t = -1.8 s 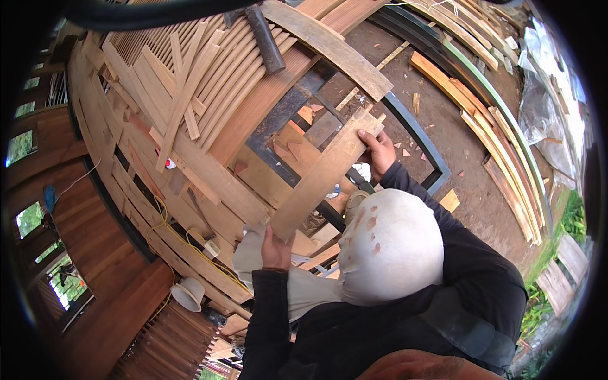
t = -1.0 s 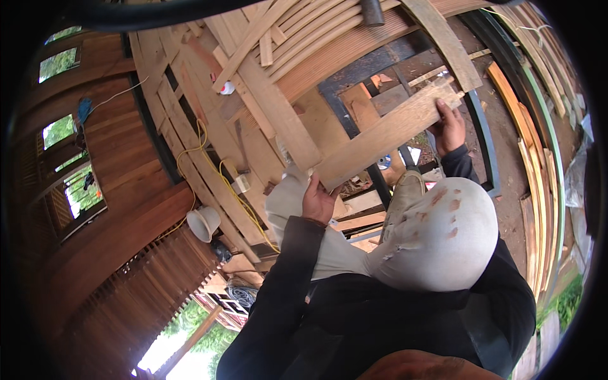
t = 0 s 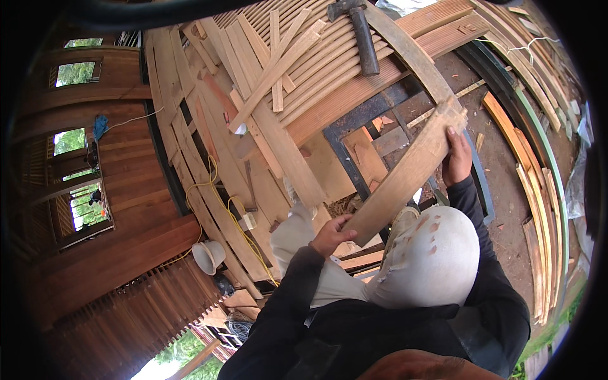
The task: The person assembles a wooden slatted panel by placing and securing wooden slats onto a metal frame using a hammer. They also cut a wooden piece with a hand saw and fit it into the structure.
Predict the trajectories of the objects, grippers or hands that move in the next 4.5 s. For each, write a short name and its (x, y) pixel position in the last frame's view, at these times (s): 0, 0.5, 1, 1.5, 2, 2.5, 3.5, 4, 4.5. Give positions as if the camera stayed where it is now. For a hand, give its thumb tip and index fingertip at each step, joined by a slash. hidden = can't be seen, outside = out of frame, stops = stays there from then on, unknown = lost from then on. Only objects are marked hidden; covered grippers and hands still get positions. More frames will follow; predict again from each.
wooden plank with notched ends: (407, 176) (388, 163) (364, 155) (371, 156) (373, 156) (373, 154) (372, 156) (374, 134) (317, 83)
left hand: (354, 230)/(357, 217) (341, 223)/(347, 211) (297, 193)/(301, 187) (311, 195)/(310, 192) (308, 197)/(307, 193) (303, 199)/(304, 195) (307, 196)/(309, 192) (319, 199)/(324, 187) (307, 155)/(309, 145)
right hand: (450, 128)/(443, 122) (410, 135)/(404, 128) (396, 141)/(392, 137) (410, 140)/(403, 136) (406, 142)/(402, 139) (409, 138)/(404, 136) (400, 146)/(395, 147) (403, 110)/(394, 108) (391, 171)/(394, 179)

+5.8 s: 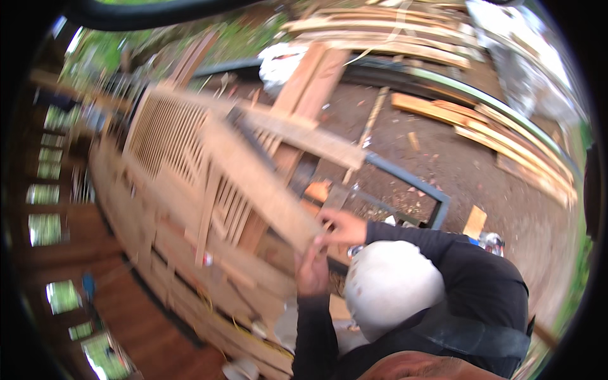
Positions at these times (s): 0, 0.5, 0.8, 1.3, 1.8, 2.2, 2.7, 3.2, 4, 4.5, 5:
wooden plank with notched ends: (261, 180) (279, 219) (291, 272) (259, 274) (245, 257) (239, 244) (237, 253) stops
left hand: (313, 244)/(306, 226) (299, 252)/(272, 231) (304, 280)/(298, 253) (269, 282)/(246, 269) (260, 253)/(234, 241) (252, 237)/(226, 228) (253, 246)/(225, 236) (292, 356)/(291, 344) (234, 353)/(240, 344) (209, 365)/(216, 361) (190, 360)/(194, 359)
right hand: (317, 239)/(316, 222) (347, 245)/(338, 230) (354, 258)/(342, 250) (348, 205)/(350, 209) (351, 208)/(351, 210) (345, 204)/(345, 205) (338, 228)/(344, 230) (368, 255)/(371, 251) (242, 360)/(233, 347) outside/(200, 368) outside/(177, 365)

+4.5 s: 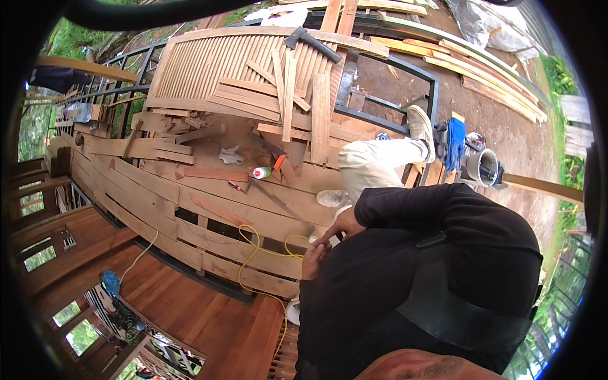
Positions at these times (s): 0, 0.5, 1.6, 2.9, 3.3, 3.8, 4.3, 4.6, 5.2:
left hand: (319, 244)/(323, 239) (306, 238)/(310, 233) (304, 242)/(303, 240) (308, 229)/(311, 226) (296, 221)/(303, 222) (287, 216)/(293, 217) (279, 205)/(288, 208) (279, 215)/(285, 217) (286, 210)/(287, 215)
right hand: (342, 243)/(320, 241) (333, 242)/(302, 239) (324, 239)/(299, 249) (330, 230)/(305, 232) (313, 217)/(294, 220) (311, 216)/(293, 211) (306, 224)/(293, 208) (304, 232)/(289, 217) (331, 211)/(333, 206)

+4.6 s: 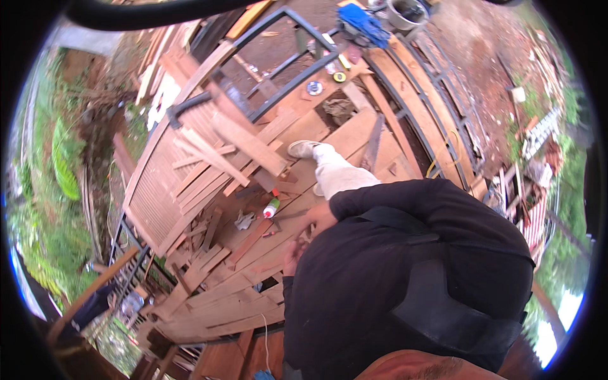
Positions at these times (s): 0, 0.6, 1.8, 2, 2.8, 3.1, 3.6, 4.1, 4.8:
wooden plank with notched ends: (250, 143) (250, 143) (250, 143) (250, 143) (242, 135) (257, 145) (260, 151) stops
hand saw with red handle: (371, 147) (371, 147) (371, 147) (378, 139) (379, 138) (389, 94) (316, 100) (287, 93) (280, 59)
left hand: (290, 241)/(297, 237) (293, 231)/(298, 232) (230, 143)/(209, 149) (233, 139)/(213, 144) (256, 145)/(238, 132) (263, 158)/(245, 140) (267, 120)/(264, 125) (268, 121)/(267, 130) (266, 123)/(266, 130)
right hand: (312, 238)/(293, 238) (324, 194)/(323, 188) (357, 196)/(358, 200) (356, 184)/(361, 186) (384, 175)/(386, 178) (397, 151)/(398, 147) (337, 132)/(341, 126) (335, 150)/(340, 146) (323, 139)/(326, 134)

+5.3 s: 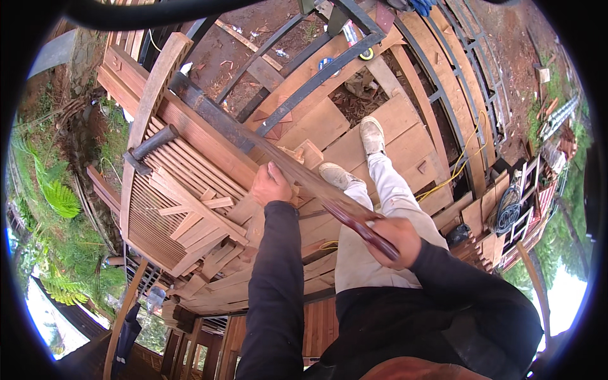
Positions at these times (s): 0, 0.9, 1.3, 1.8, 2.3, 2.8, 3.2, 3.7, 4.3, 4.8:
hand saw with red handle: (309, 180) (285, 164) (288, 165) (323, 189) (325, 186) (315, 177) (345, 198) (338, 189) (301, 171) (310, 173)
right hand: (368, 241)/(369, 231) (355, 230)/(356, 222) (354, 234)/(356, 225) (377, 249)/(379, 242) (376, 242)/(378, 235) (373, 232)/(375, 229) (395, 250)/(398, 248) (390, 241)/(393, 239) (367, 229)/(373, 227) (371, 226)/(376, 224)

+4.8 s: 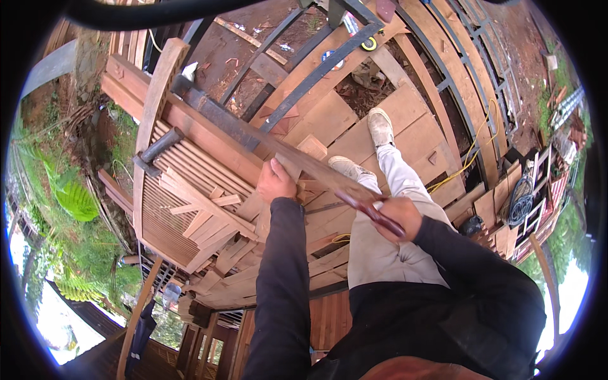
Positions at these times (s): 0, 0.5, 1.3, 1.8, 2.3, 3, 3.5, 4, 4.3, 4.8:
wooden plank with notched ends: (276, 192) (274, 209) (279, 210) (280, 196) (283, 192) (286, 195) (283, 198) (289, 194) (283, 199) (279, 200)
hand saw with red handle: (313, 169) (205, 180) (204, 210) stops
left hand: (276, 162)/(278, 168) (289, 152)/(285, 156) (296, 152)/(288, 158) (289, 156)/(286, 167) (295, 158)/(291, 168) (292, 150)/(291, 162) (297, 159)/(291, 169) (303, 158)/(294, 166) (298, 154)/(289, 165) (273, 170)/(265, 198)
right hand: (375, 222)/(381, 219) (294, 196)/(287, 193) (242, 186)/(237, 184) (305, 68)/(318, 62) (311, 70)/(320, 61) outside outside outside outside outside

